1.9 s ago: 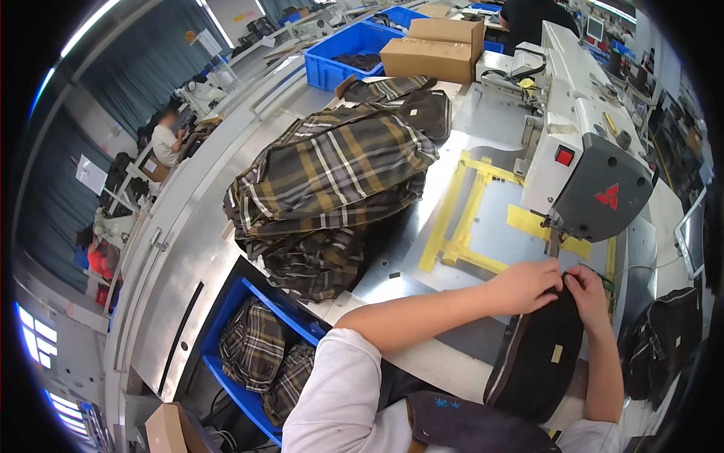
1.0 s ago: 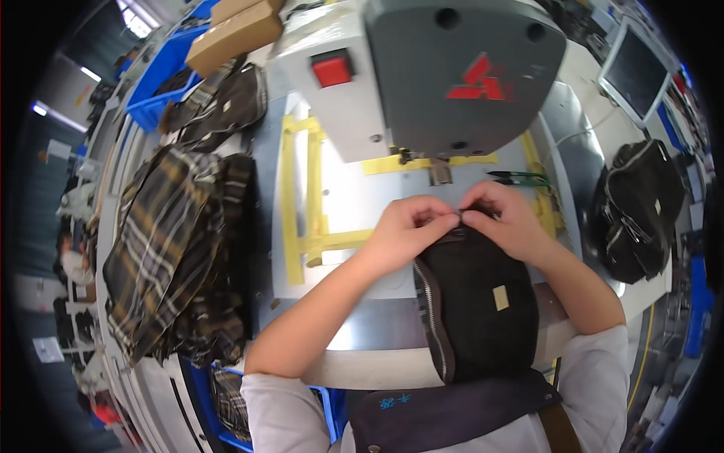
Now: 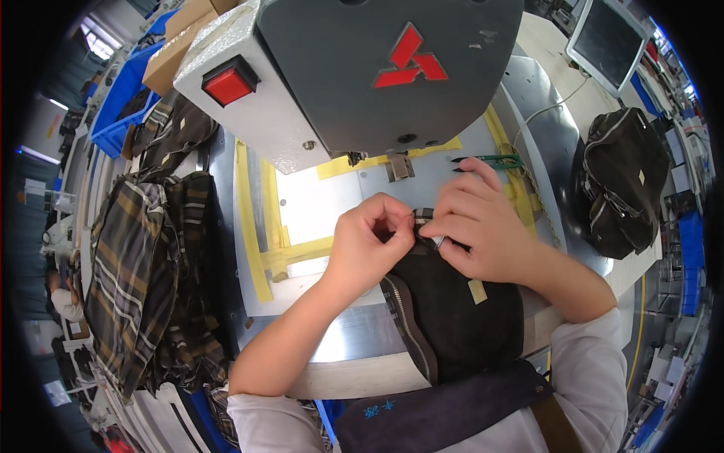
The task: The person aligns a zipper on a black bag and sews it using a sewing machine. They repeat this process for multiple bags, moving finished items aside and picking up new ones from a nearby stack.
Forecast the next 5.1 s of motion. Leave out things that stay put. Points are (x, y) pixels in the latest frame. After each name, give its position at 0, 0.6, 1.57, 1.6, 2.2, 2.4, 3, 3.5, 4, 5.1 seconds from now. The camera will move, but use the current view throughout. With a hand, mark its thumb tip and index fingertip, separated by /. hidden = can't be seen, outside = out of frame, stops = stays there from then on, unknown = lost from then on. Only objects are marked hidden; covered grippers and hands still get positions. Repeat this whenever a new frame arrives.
left hand: (407, 223)/(405, 221) (408, 221)/(406, 210) (417, 238)/(421, 236) (418, 238)/(421, 237) (412, 240)/(408, 234) (408, 249)/(409, 242) (421, 272)/(434, 270) (417, 262)/(429, 252) (421, 252)/(407, 251) (418, 274)/(429, 264)
right hand: (442, 241)/(435, 233) (433, 227)/(434, 223) (436, 221)/(438, 212) (433, 220)/(436, 211) (441, 245)/(435, 241) (437, 247)/(438, 239) (442, 259)/(446, 248) (435, 245)/(435, 234) (448, 261)/(445, 250) (446, 262)/(451, 255)

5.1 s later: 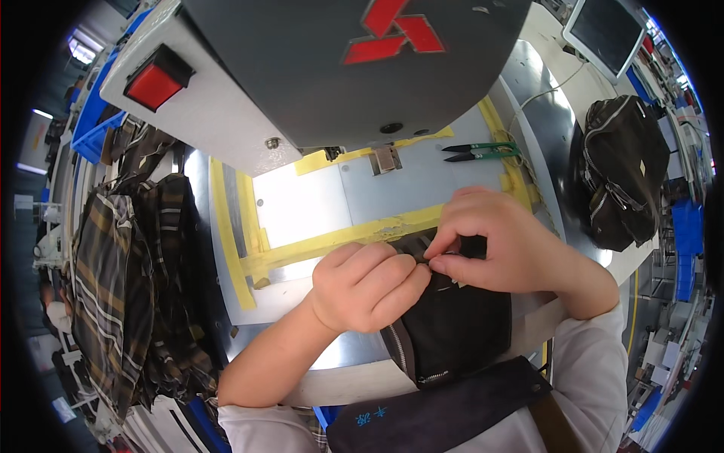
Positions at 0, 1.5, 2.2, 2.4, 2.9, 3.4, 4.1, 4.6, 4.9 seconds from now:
left hand: (408, 277)/(419, 267) (421, 254)/(416, 245) (415, 261)/(409, 258) (411, 266)/(410, 261) (402, 239)/(401, 224) (408, 232)/(399, 223) (400, 228)/(399, 221) (405, 232)/(400, 225) (413, 235)/(399, 231)
right hand: (438, 264)/(444, 256) (442, 255)/(441, 246) (452, 268)/(449, 267) (453, 268)/(449, 267) (430, 239)/(429, 224) (425, 222)/(431, 211) (429, 230)/(429, 223) (431, 226)/(435, 215) (423, 227)/(427, 212)

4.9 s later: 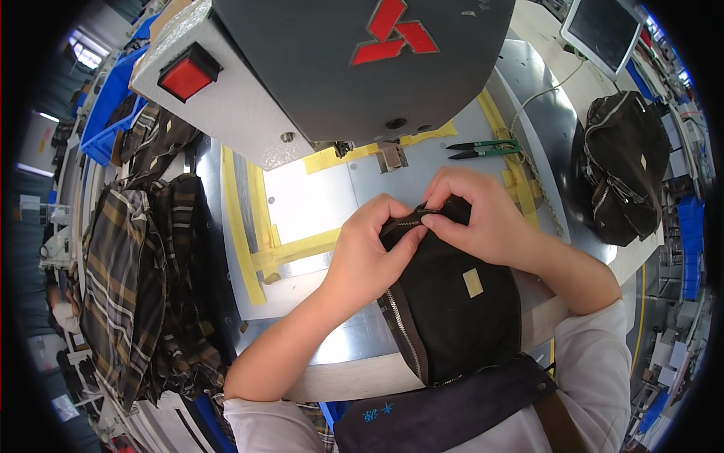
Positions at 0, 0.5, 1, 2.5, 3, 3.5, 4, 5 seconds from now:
black zippered bag: (451, 294) (448, 304) (449, 306) (450, 298) (449, 297) (449, 297) (432, 274) (435, 259)
left hand: (420, 230)/(406, 226) (410, 245)/(408, 241) (413, 248)/(419, 228) (420, 244)/(406, 240) (419, 240)/(405, 238) (413, 229)/(403, 233) (369, 180)/(361, 179) (366, 187)/(385, 169)
right hand: (430, 222)/(434, 207) (440, 257)/(447, 257) (442, 261)/(449, 261) (427, 228)/(432, 218) (427, 222)/(430, 215) (426, 219)/(431, 211) (398, 170)/(409, 163) (399, 155)/(404, 149)

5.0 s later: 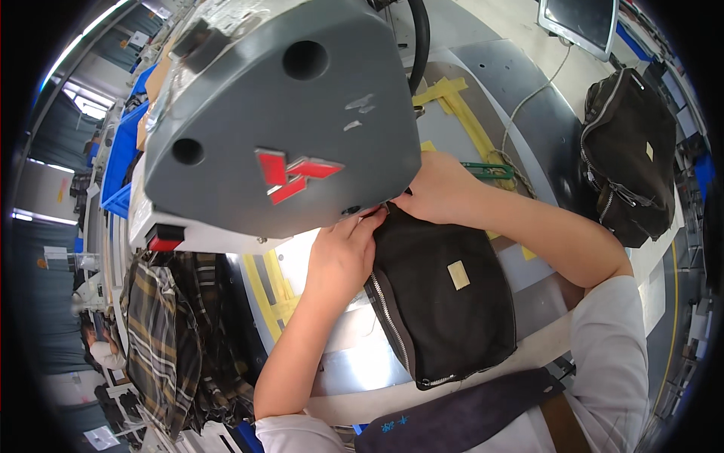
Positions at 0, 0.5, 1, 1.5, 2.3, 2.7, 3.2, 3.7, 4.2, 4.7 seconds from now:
left hand: (365, 233)/(380, 214) (365, 231)/(379, 214) (363, 238)/(381, 218) (398, 243)/(393, 208) (396, 254)/(391, 215) (386, 255)/(382, 216) (385, 247)/(384, 214) stops
right hand: (393, 195)/(399, 187) (393, 194)/(401, 186) (394, 188)/(399, 177) (394, 190)/(399, 179) (419, 216)/(414, 205) (419, 220)/(414, 210) (419, 222)/(414, 208) (420, 216)/(413, 203) (425, 221)/(420, 210) (422, 223)/(415, 210)

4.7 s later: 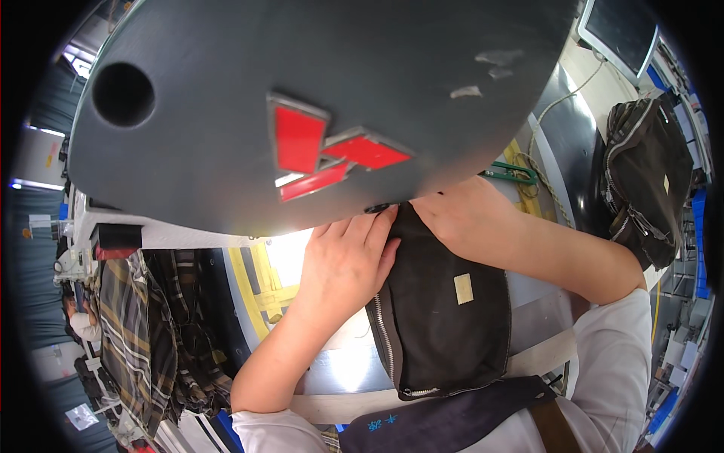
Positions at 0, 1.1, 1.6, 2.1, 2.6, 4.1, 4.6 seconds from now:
black zippered bag: (441, 300) (441, 297) (440, 291) (439, 295) (438, 302) (444, 292) (449, 352)
left hand: (386, 243)/(390, 211) (387, 238)/(390, 205) (386, 228)/(387, 198) (384, 237)/(399, 207) (384, 244)/(400, 218) (390, 231)/(404, 206) (403, 295)/(402, 269)
right hand: (431, 219)/(425, 204) (432, 211)/(428, 197) (434, 198)/(430, 187) (433, 207)/(421, 186) (432, 220)/(422, 201) (438, 202)/(426, 182) (451, 301)/(435, 303)

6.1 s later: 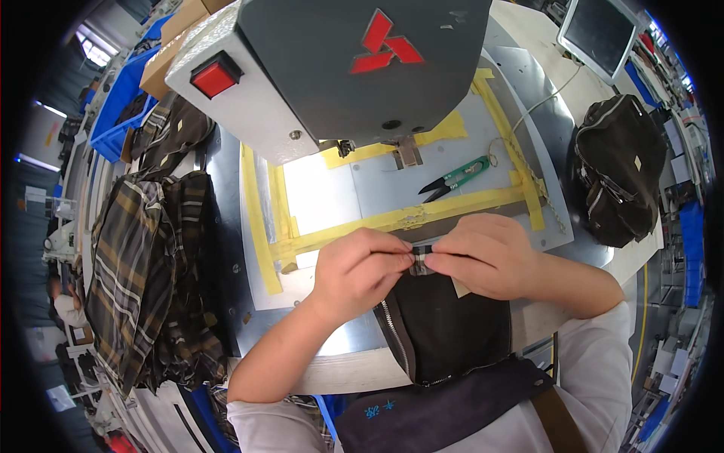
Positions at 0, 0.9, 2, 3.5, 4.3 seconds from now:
black zippered bag: (447, 311) (449, 307) (457, 296) (418, 285) (625, 149)
left hand: (400, 259)/(402, 259) (394, 287)/(405, 275) (424, 296)/(405, 283) (376, 236)/(382, 232) (388, 247)/(396, 234)
right hand: (440, 274)/(435, 259) (451, 293)/(448, 294) (453, 272)/(453, 279) (425, 276)/(418, 227) (654, 144)/(651, 140)

